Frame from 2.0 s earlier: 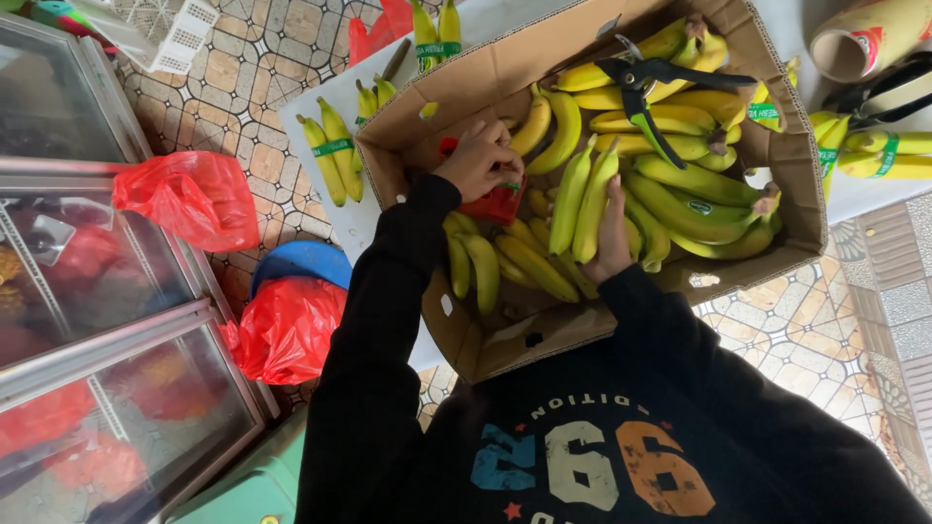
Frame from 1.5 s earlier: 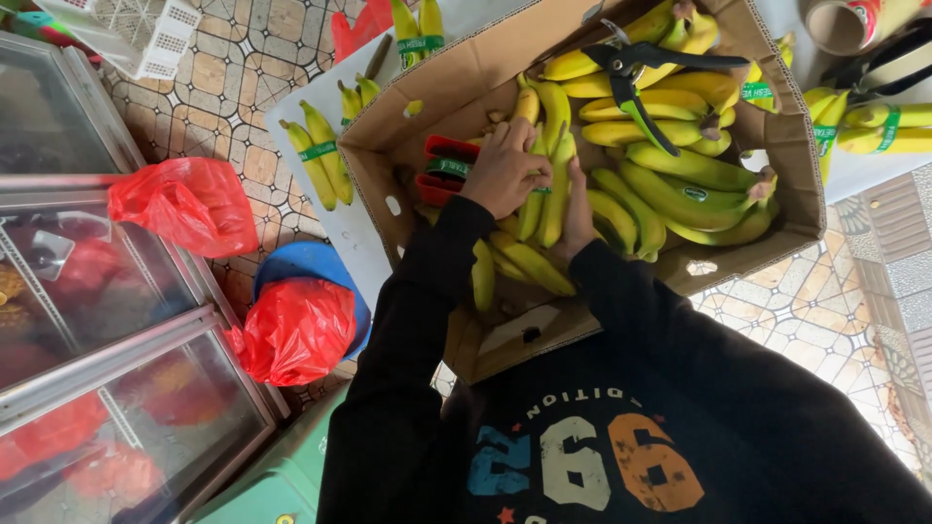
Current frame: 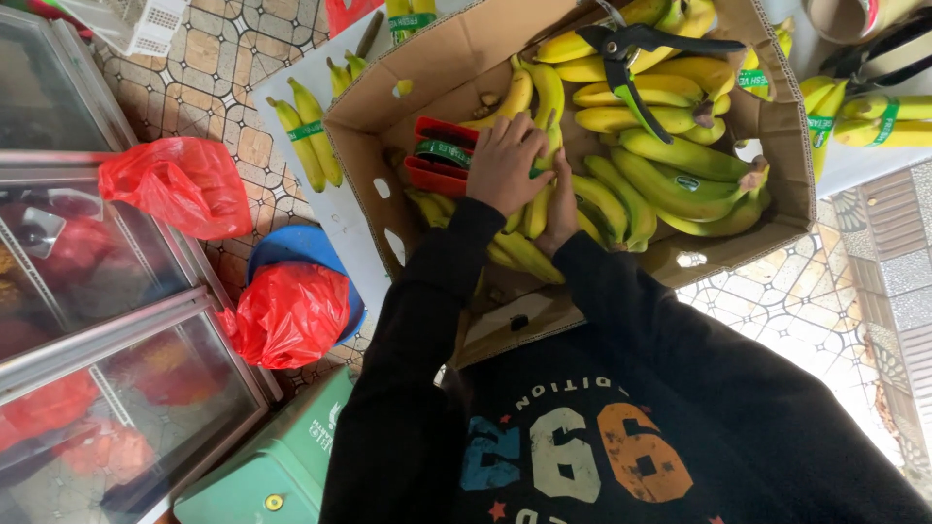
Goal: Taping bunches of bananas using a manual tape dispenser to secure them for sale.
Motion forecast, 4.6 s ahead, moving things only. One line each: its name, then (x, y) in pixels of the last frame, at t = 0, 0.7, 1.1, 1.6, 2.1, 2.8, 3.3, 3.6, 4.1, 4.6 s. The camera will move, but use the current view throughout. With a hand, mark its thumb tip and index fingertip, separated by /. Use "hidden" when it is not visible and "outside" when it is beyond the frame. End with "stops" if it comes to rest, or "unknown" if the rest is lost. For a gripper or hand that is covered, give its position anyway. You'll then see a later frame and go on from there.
left hand: (550, 173)/(534, 157) (534, 180)/(515, 191) (527, 173)/(526, 199) (521, 165)/(523, 162) (524, 178)/(516, 173) (507, 162)/(519, 167) (520, 167)/(520, 165) (522, 167)/(539, 176) (524, 165)/(534, 181) (523, 165)/(539, 175)
right hand: (560, 143)/(521, 143) (560, 143)/(529, 144) (568, 147)/(530, 148) (572, 148)/(534, 145) (542, 153)/(563, 156) (522, 156)/(572, 147) (521, 156)/(568, 145) (531, 155)/(564, 147) (542, 161)/(572, 155) (541, 165)/(543, 160)

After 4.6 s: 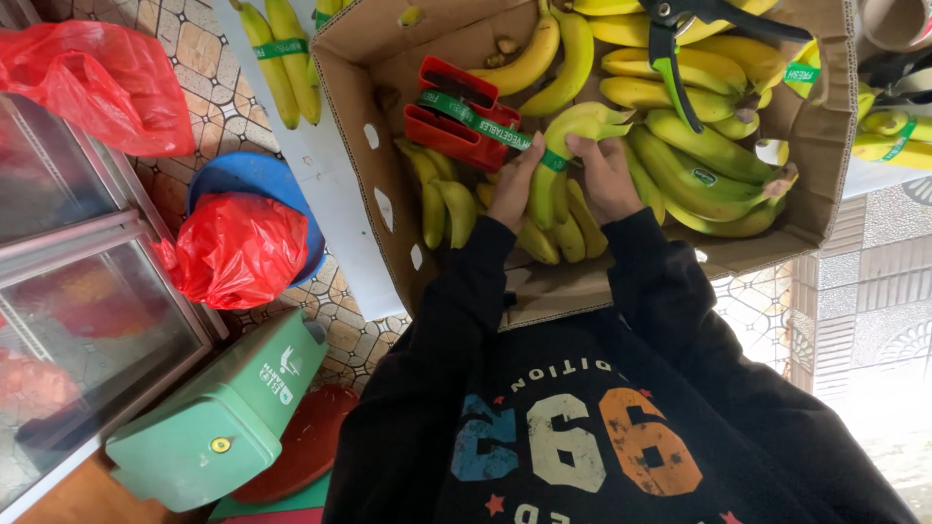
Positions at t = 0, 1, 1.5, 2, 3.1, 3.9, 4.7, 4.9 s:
left hand: (546, 131)/(554, 142) (568, 145)/(538, 138) (579, 159)/(549, 142) (586, 191)/(539, 146) (550, 210)/(529, 189) (541, 152)/(556, 175) (555, 155)/(541, 174) (552, 157)/(538, 177)
right hand: (563, 132)/(563, 125) (561, 104)/(598, 96) (566, 107)/(582, 112) (577, 106)/(582, 117) (539, 136)/(549, 106) (571, 150)/(571, 106) (568, 129)/(569, 108) (560, 119)/(564, 111)

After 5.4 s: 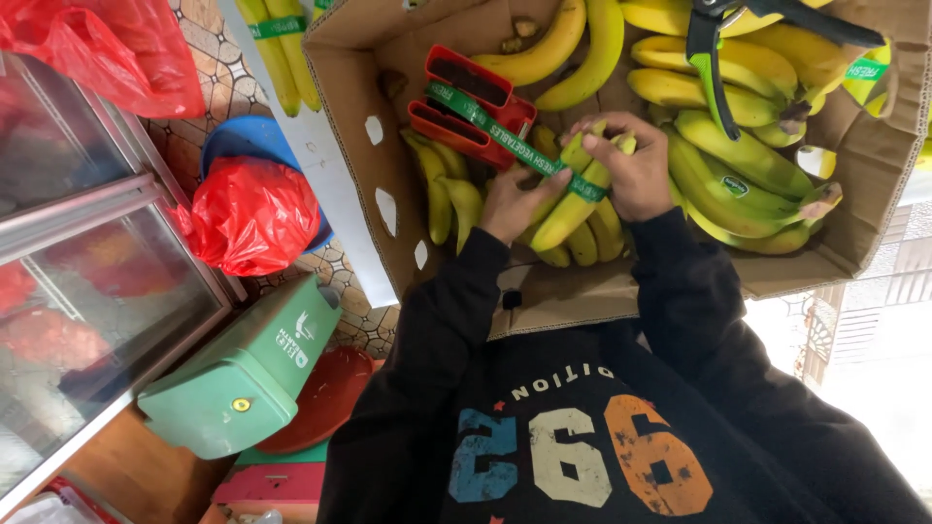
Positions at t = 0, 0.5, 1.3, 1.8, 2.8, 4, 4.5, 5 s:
pair of yellow-green bananas: (580, 183) (584, 174) (588, 173) (616, 211) (636, 259) (647, 271) (596, 306) (585, 275)
left hand: (580, 169)/(565, 173) (542, 146)/(547, 172) (557, 145)/(552, 165) (577, 175)/(571, 172) (612, 259)/(610, 252) (635, 249)/(629, 243) (550, 315)/(631, 295) (575, 312)/(572, 278)
right hand: (578, 133)/(585, 124) (584, 116)/(592, 108) (599, 115)/(606, 107) (660, 165)/(656, 148) (701, 217)/(686, 200) (732, 253)/(713, 227) (648, 275)/(598, 296) (597, 368)/(636, 292)

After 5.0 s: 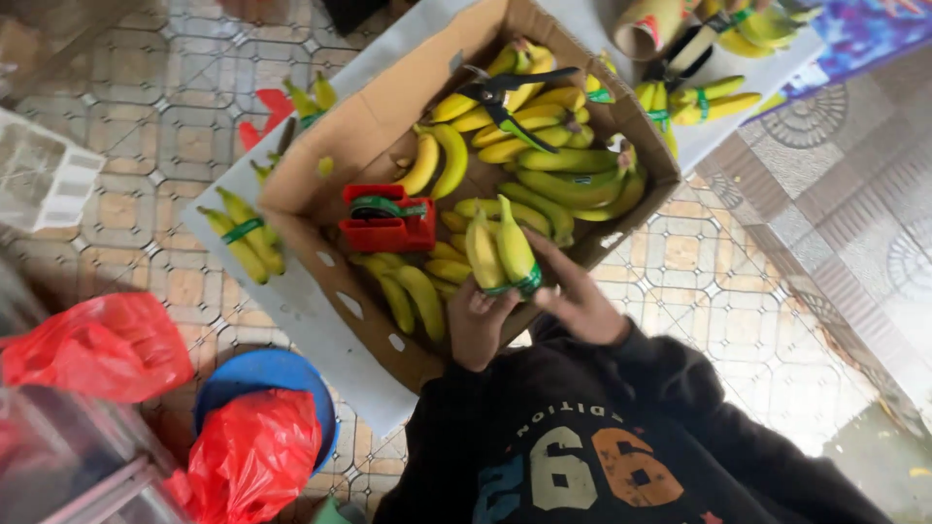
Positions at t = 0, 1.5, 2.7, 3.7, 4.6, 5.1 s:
pair of yellow-green bananas: (501, 255) (723, 185) (666, 128) stops
large banana with sticker: (424, 300) (424, 300) (424, 300) (404, 274) (402, 284) (422, 284)
slender yellow-green banana: (454, 159) (454, 159) (454, 159) (454, 159) (454, 159) (445, 140)
left hand: (518, 293)/(505, 275) (728, 226)/(675, 202) (635, 322)/(615, 316) (436, 268)/(372, 275) (417, 280)/(402, 289) (410, 292)/(391, 268)
right hand: (531, 289)/(525, 229) (725, 183)/(703, 176) (676, 132)/(693, 119) (711, 216)/(724, 202) (513, 196)/(511, 185) (438, 162)/(464, 139)

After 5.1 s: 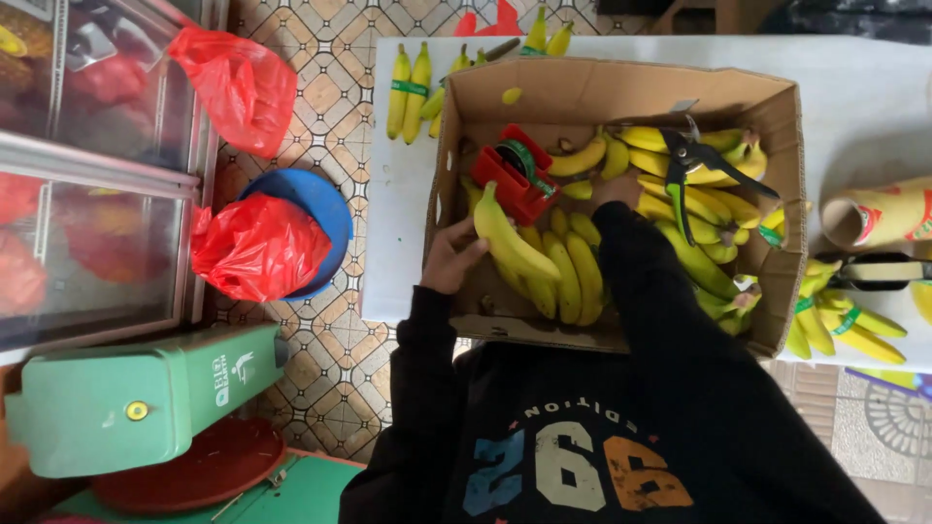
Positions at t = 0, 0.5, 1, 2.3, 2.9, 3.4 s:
large banana with sticker: (508, 243) (517, 274) (558, 274) (522, 284) (580, 266) (621, 254)
slender yellow-green banana: (613, 160) (616, 168) (589, 271) (551, 294) (606, 280) (649, 262)
left hand: (493, 241)/(494, 212) (492, 214)/(526, 227) (545, 205)/(583, 222) (569, 278)/(559, 239) (623, 274)/(624, 230) (550, 159)/(543, 162)
right hand: (591, 171)/(627, 173) (602, 189)/(614, 184) (589, 290)/(586, 257) (569, 275)/(539, 272) (633, 272)/(589, 260) (668, 257)/(602, 254)

